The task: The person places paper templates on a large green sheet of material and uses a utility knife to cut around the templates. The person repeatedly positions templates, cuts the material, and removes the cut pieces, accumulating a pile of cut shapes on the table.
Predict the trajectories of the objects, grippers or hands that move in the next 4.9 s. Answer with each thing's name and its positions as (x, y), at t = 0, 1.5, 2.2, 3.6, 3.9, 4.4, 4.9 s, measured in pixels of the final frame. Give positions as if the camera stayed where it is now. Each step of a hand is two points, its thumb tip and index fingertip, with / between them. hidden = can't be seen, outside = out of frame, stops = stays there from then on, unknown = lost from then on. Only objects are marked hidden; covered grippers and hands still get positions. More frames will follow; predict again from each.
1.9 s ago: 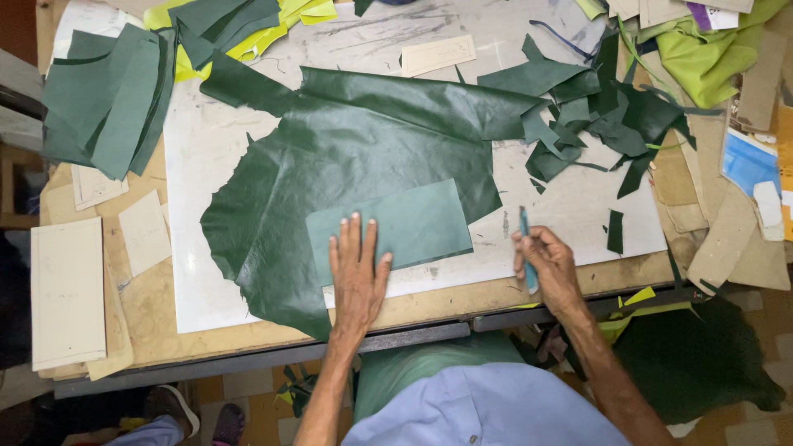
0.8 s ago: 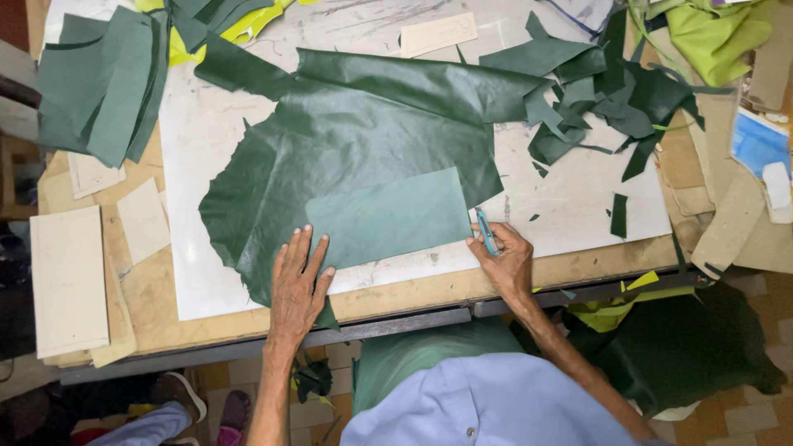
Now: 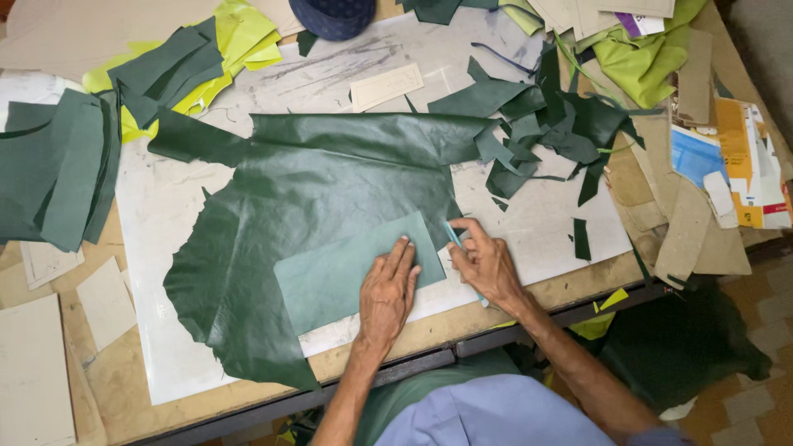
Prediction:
teal utility knife: (457, 243) (436, 157) (435, 114) (324, 227) (332, 230) (476, 196) (447, 217)
left hand: (414, 273)/(406, 249) (432, 270)/(418, 240) (435, 267)/(428, 235) (334, 288)/(315, 270) (338, 285)/(318, 267) (339, 290)/(324, 263) (340, 291)/(327, 265)
right hand: (454, 248)/(456, 229) (428, 181)/(440, 162) (432, 132)/(440, 117) (296, 251)/(272, 254) (299, 259)/(277, 251) (444, 216)/(417, 207) (452, 227)/(442, 217)

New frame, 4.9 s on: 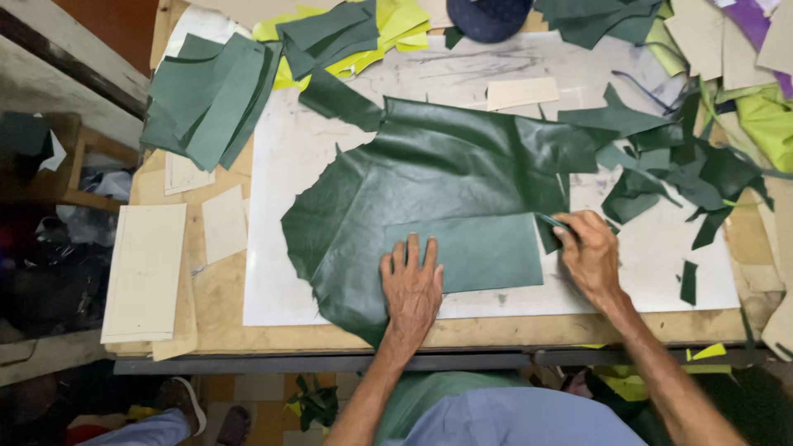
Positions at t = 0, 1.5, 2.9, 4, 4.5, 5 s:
teal utility knife: (555, 224) (544, 305) (592, 222) (603, 221) (557, 198) (537, 193)
large dark green leather sheet: (421, 188) (421, 188) (421, 188) (421, 188) (407, 176) (398, 159)
pale green rectangular leather piece: (463, 254) (455, 252) (409, 197) (210, 87) stops
left hand: (434, 267)/(430, 240) (421, 250)/(427, 238) (394, 178)/(367, 160) (237, 183)/(231, 176) (328, 243)/(306, 246) (309, 205)/(297, 180)
right hand: (558, 234)/(551, 223) (538, 317)/(548, 290) (603, 228)/(599, 225) (612, 227)/(611, 230) (543, 209)/(564, 190) (530, 204)/(544, 205)

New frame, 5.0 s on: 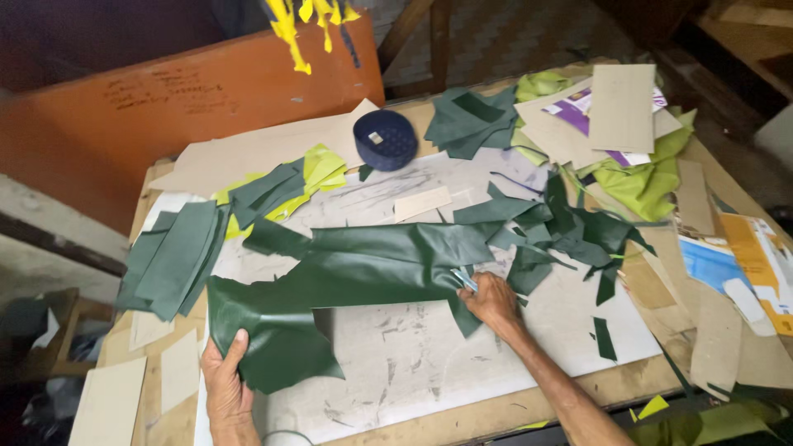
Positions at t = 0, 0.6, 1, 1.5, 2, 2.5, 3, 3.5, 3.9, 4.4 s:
teal utility knife: (465, 280) (506, 139) (469, 337) (455, 361) (496, 350) (510, 251) (485, 255) (491, 262) (473, 293) (490, 312)
large dark green leather sheet: (347, 273) (288, 161) (336, 302) (361, 311) (362, 305) (357, 305) (358, 288) (379, 288) (340, 322) (333, 327)
left hand: (244, 331)/(237, 311) (49, 217)/(27, 183) (171, 415)/(157, 392) outside/(175, 442) (382, 327)/(347, 307) (314, 355)/(287, 344) (248, 355)/(209, 351) (300, 360)/(275, 341) (234, 378)/(238, 353) (380, 359)/(343, 334)
right hand: (461, 291)/(474, 289) (474, 154)/(479, 120) (441, 341)/(438, 307) (444, 366)/(444, 342) (474, 339)/(470, 323) (498, 266)/(499, 237) (478, 274)/(482, 258) (481, 269)/(494, 261) (464, 308)/(478, 304) (478, 323)/(493, 320)

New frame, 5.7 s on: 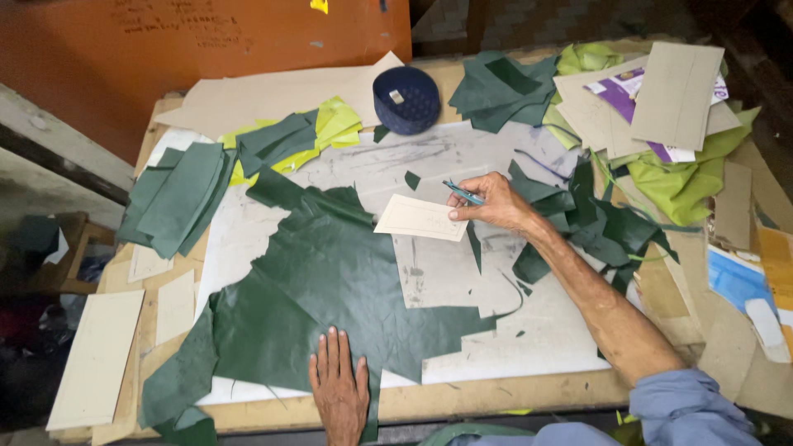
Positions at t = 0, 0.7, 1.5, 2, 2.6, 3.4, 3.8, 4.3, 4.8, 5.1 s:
teal utility knife: (465, 193) (454, 312) (471, 359) (477, 359) (481, 354) hidden hidden hidden (472, 350) (476, 349)
small cream paper template: (421, 218) (398, 344) (422, 355) (426, 357) (429, 350) (431, 360) stops
left hand: (362, 358)/(342, 334) (359, 358)/(356, 342) (384, 372)/(385, 359) (390, 390)/(394, 360) (391, 384)/(400, 360) (392, 362)/(410, 351) (400, 372)/(414, 350) (387, 370)/(407, 357) (396, 392)/(395, 366) (397, 391)/(392, 361)
right hand: (454, 219)/(453, 209) (443, 331)/(443, 310) (464, 366)/(465, 347) (468, 367)/(467, 345) (467, 365)/(468, 343) (428, 388)/(389, 376) (432, 391)/(392, 374) (540, 381)/(505, 358) (463, 358)/(466, 344) (466, 358)/(468, 346)

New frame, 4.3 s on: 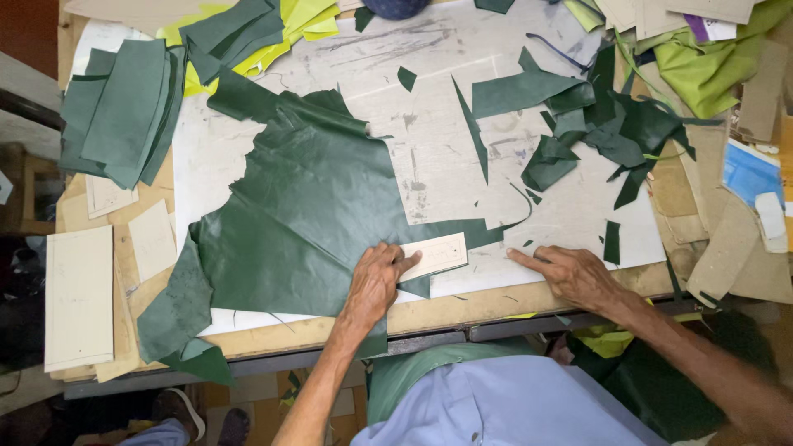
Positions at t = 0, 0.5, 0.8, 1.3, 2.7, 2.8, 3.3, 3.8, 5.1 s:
teal utility knife: hidden (479, 243) (482, 242) (483, 241) (479, 236) (493, 210) (519, 214) (543, 217) (496, 237)
small cream paper template: (431, 255) (434, 268) (433, 265) (434, 260) (426, 253) (416, 249) stops
left hand: (395, 269)/(414, 255) (406, 288)/(403, 264) (407, 287)/(400, 260) (407, 282)/(401, 258) (416, 286)/(416, 258) (431, 289)/(421, 258) (456, 306)/(426, 262) (456, 303)/(431, 258) (431, 269)/(447, 245)
right hand: (545, 266)/(511, 248) (471, 251)/(472, 238) (472, 251)/(474, 240) (470, 250)/(471, 238) (472, 238)/(473, 219) (480, 224)/(476, 202) (410, 233)/(392, 231) (496, 222)/(477, 219) (495, 254)/(495, 247)

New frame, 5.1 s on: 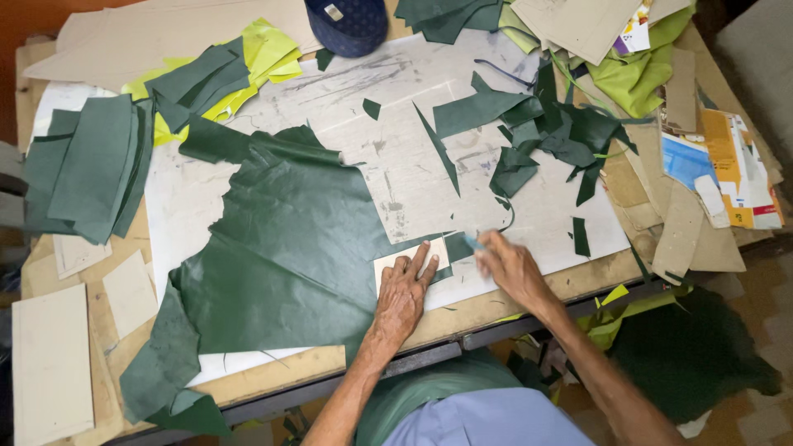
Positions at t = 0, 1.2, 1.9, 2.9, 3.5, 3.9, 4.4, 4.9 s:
teal utility knife: (475, 244) (379, 282) (444, 303) (468, 239) (448, 268) (440, 267) (621, 275) outside
small cream paper template: (411, 264) (411, 264) (411, 264) (417, 266) (398, 254) (407, 253) (596, 241) outside
left hand: (418, 283)/(430, 257) (401, 261)/(430, 256) (409, 254)/(421, 252) (391, 275)/(389, 262) (381, 266)/(380, 264) (392, 270)/(389, 262) (414, 272)/(411, 257) (406, 279)/(403, 265)
right hand: (476, 260)/(475, 253) (376, 287)/(377, 263) (446, 324)/(442, 304) (457, 248)/(453, 233) (426, 273)/(422, 259) (422, 275)/(425, 266) (599, 268)/(606, 262) outside

